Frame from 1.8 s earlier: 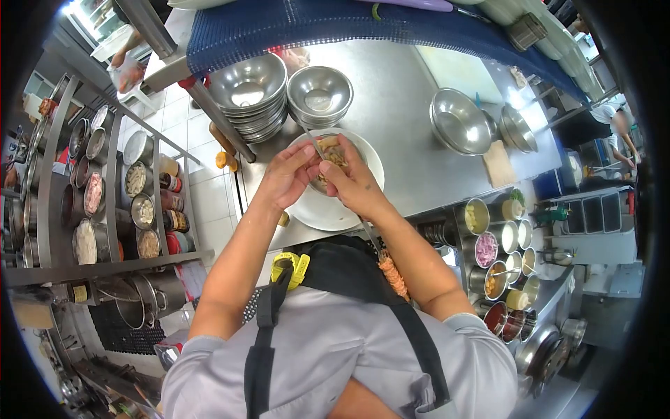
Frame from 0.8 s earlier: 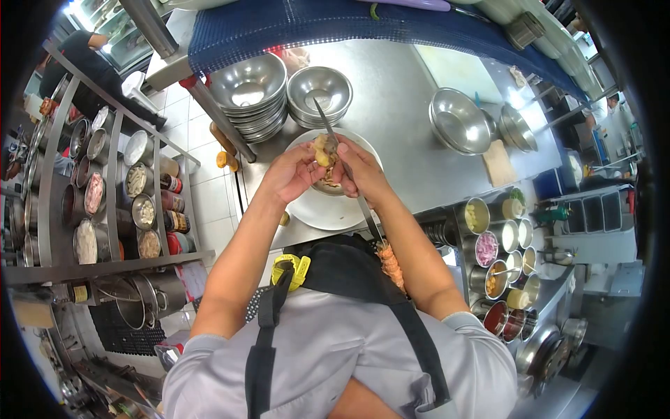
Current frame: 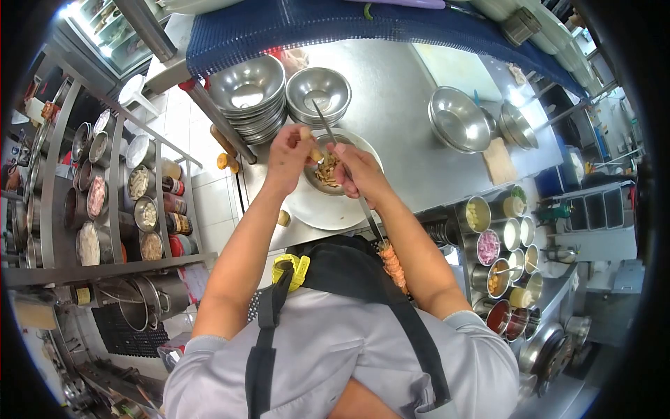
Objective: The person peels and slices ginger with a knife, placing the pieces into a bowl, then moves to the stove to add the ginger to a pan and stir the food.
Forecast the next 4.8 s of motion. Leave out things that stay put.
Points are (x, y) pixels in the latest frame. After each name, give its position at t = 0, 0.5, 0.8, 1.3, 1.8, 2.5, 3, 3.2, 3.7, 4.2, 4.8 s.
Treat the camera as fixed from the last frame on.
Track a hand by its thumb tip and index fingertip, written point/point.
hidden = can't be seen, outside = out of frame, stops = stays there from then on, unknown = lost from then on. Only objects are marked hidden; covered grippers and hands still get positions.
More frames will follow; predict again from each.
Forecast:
long knife with orange-wrapped handle: (360, 197) (366, 206) (359, 206) (352, 210) (351, 209) (363, 198) (355, 205) (353, 206) (363, 198) (359, 199) (352, 212)
elongated piece of ginger: (311, 145) (320, 148) (322, 143) (313, 145) (316, 145) (316, 160) (315, 149) (313, 156) (319, 159) (311, 144) (308, 146)
left hand: (311, 139)/(310, 132) (318, 141)/(326, 135) (318, 143)/(324, 134) (313, 151)/(312, 146) (314, 157)/(309, 149) (313, 167)/(316, 154) (311, 152)/(312, 143) (310, 160)/(312, 150) (311, 164)/(314, 151) (310, 155)/(304, 140) (305, 157)/(297, 147)
right hand: (339, 146)/(328, 152) (338, 154)/(332, 146) (331, 162)/(337, 143) (321, 167)/(329, 147) (324, 160)/(329, 147) (338, 146)/(332, 147) (323, 164)/(331, 148) (323, 166)/(333, 148) (339, 141)/(331, 149) (334, 147)/(332, 141) (318, 172)/(324, 153)

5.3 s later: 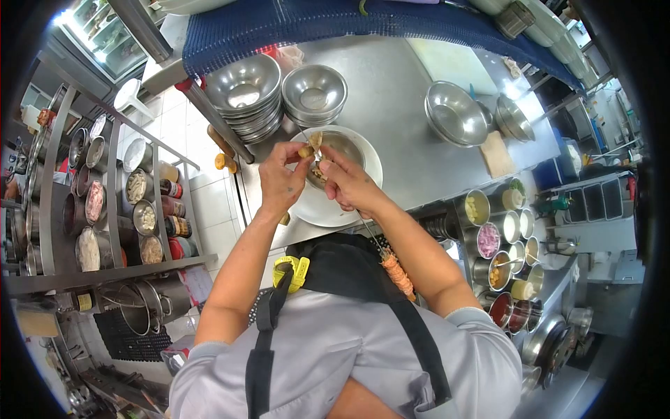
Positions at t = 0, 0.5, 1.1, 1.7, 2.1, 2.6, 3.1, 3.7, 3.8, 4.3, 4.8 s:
long knife with orange-wrapped handle: (355, 207) (354, 208) (354, 203) (363, 197) (353, 197) (354, 202) (351, 206) (355, 201) (354, 201) (363, 191) (362, 192)
elongated piece of ginger: (311, 146) (311, 148) (312, 153) (316, 150) (313, 153) (314, 155) (314, 164) (319, 160) (319, 161) (323, 158) (315, 139)
left hand: (308, 157)/(301, 146) (311, 160)/(304, 148) (313, 160)/(306, 149) (308, 154)/(306, 140) (302, 141)/(307, 135) (306, 141)/(311, 136) (308, 154)/(315, 152) (311, 150)/(310, 147) (312, 150)/(310, 147) (313, 157)/(315, 153) (312, 146)/(307, 131)
right hand: (323, 163)/(322, 151) (323, 165)/(321, 154) (321, 159)/(327, 139) (335, 146)/(331, 149) (333, 144)/(319, 150) (326, 156)/(329, 138) (326, 159)/(329, 146) (327, 156)/(329, 141) (325, 159)/(329, 141) (344, 137)/(337, 143) (341, 143)/(334, 136)

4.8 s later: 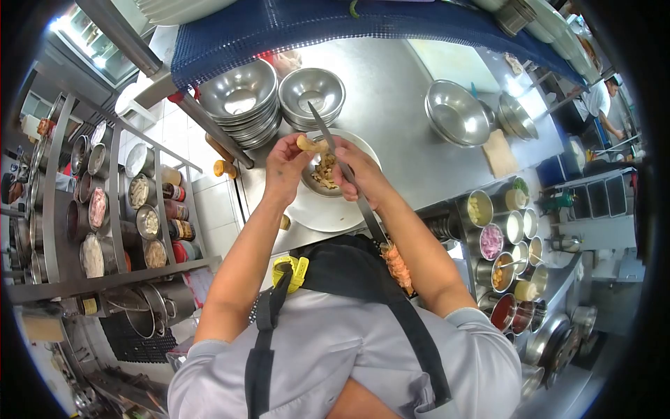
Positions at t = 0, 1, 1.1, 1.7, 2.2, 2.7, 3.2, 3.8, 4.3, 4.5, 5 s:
long knife with orange-wrapped handle: (360, 198) (358, 202) (356, 204) (351, 210) (350, 209) (363, 198) (353, 207) (366, 206) (317, 222) (300, 207) (360, 186)
elongated piece of ginger: (312, 145) (305, 150) (305, 150) (309, 148) (314, 153) (304, 152) (309, 160) (269, 170) (265, 198) (245, 196) (282, 183)
left hand: (310, 151)/(304, 136) (307, 156)/(296, 145) (309, 157)/(298, 146) (306, 159)/(297, 149) (312, 167)/(306, 156) (304, 162)/(296, 154) (312, 167)/(303, 160) (262, 166)/(266, 156) (271, 177)/(271, 177) (250, 175)/(250, 178) (299, 184)/(295, 182)
right hand: (338, 149)/(332, 141) (335, 157)/(331, 147) (332, 158)/(329, 148) (316, 171)/(323, 150) (316, 166)/(317, 151) (340, 154)/(336, 150) (323, 166)/(324, 150) (333, 162)/(336, 152) (310, 218)/(328, 174) (331, 251)/(351, 200) (364, 237)/(395, 209)

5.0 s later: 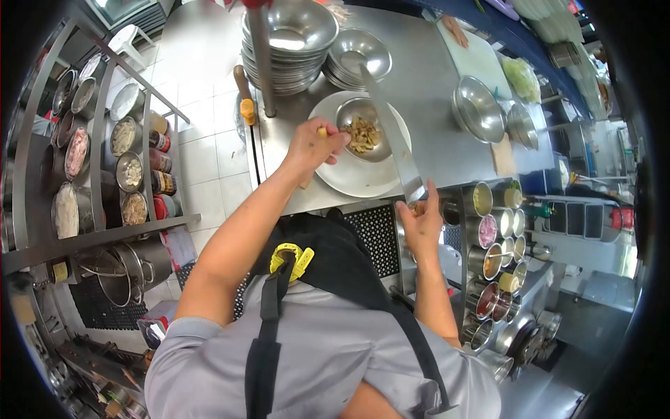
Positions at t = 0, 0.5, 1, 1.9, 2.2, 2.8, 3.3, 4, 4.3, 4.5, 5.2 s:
long knife with orange-wrapped handle: (401, 155) (429, 165) (382, 184) (352, 190) (339, 205) (341, 200) (413, 177) (347, 183) (327, 204) (328, 202) (409, 177)
elongated piece of ginger: (326, 136) (305, 169) (290, 194) (281, 189) (281, 184) (278, 194) (290, 191) (297, 187) (286, 190) (284, 190) (240, 193)
left hand: (346, 140)/(339, 137) (345, 90)/(343, 80) (280, 191)/(271, 183) (273, 187)/(278, 187) (279, 187)/(274, 184) (270, 197)/(266, 185) (280, 188)/(275, 175) (303, 192)/(297, 172) (281, 197)/(278, 185) (280, 194)/(280, 181) (384, 388)/(441, 384)
right hand: (399, 206)/(430, 184) (421, 207)/(427, 187) (408, 227)/(396, 211) (363, 238)/(358, 230) (362, 250)/(357, 239) (360, 241)/(358, 230) (403, 221)/(402, 209) (374, 228)/(371, 217) (357, 245)/(357, 234) (356, 246)/(357, 234) (391, 222)/(391, 215)

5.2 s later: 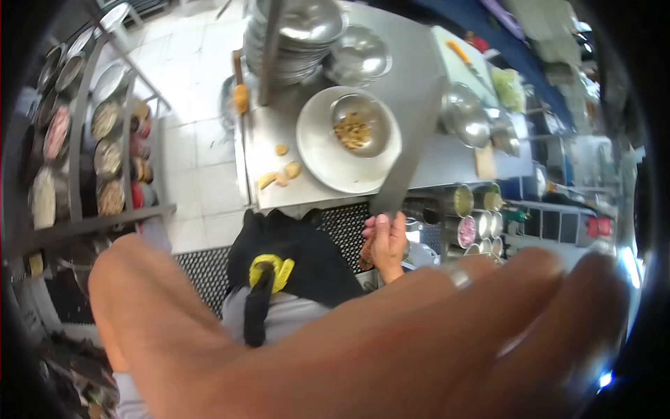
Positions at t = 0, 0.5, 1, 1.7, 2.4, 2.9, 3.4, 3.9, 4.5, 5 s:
long knife with orange-wrapped handle: (401, 176) (327, 207) (328, 220) (310, 205) (310, 197) (320, 214) (294, 187) (312, 210) (287, 179) (311, 213)
left hand: (434, 372)/(485, 358) (265, 181)/(267, 173) (267, 177)/(271, 171) (264, 176)/(268, 172) (272, 184)/(272, 176) (269, 181)/(270, 175) (264, 185)/(268, 179) stops
right hand: (381, 219)/(380, 212) (352, 248)/(352, 235) (365, 258)/(360, 245) (337, 237)/(336, 230) (336, 231)/(335, 222) (348, 245)/(346, 237) (321, 217)/(320, 209) (341, 240)/(340, 233) (315, 210)/(313, 201) (343, 245)/(342, 237)

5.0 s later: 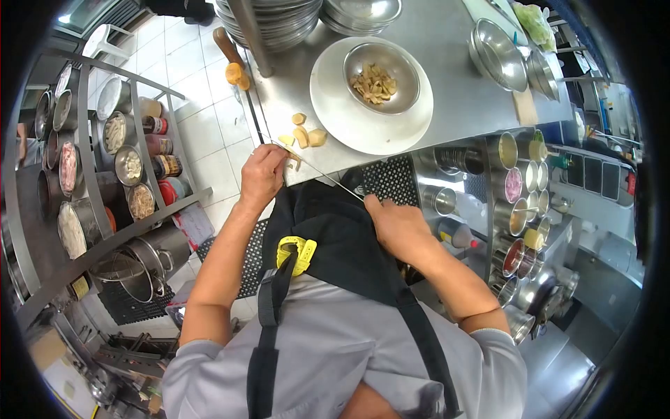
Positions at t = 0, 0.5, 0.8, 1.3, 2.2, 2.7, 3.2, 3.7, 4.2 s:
long knife with orange-wrapped handle: (340, 185) (345, 188) (325, 174) (315, 164) (318, 159) (318, 167) (327, 172) (325, 168) (314, 152)
right hand: (380, 218)/(378, 208) (386, 220)/(383, 211) (364, 204)/(361, 195) (352, 191)/(348, 181) (347, 186)/(350, 179) (350, 193)/(354, 186) (366, 202)/(363, 192) (362, 196)/(358, 187) (346, 182)/(348, 174)

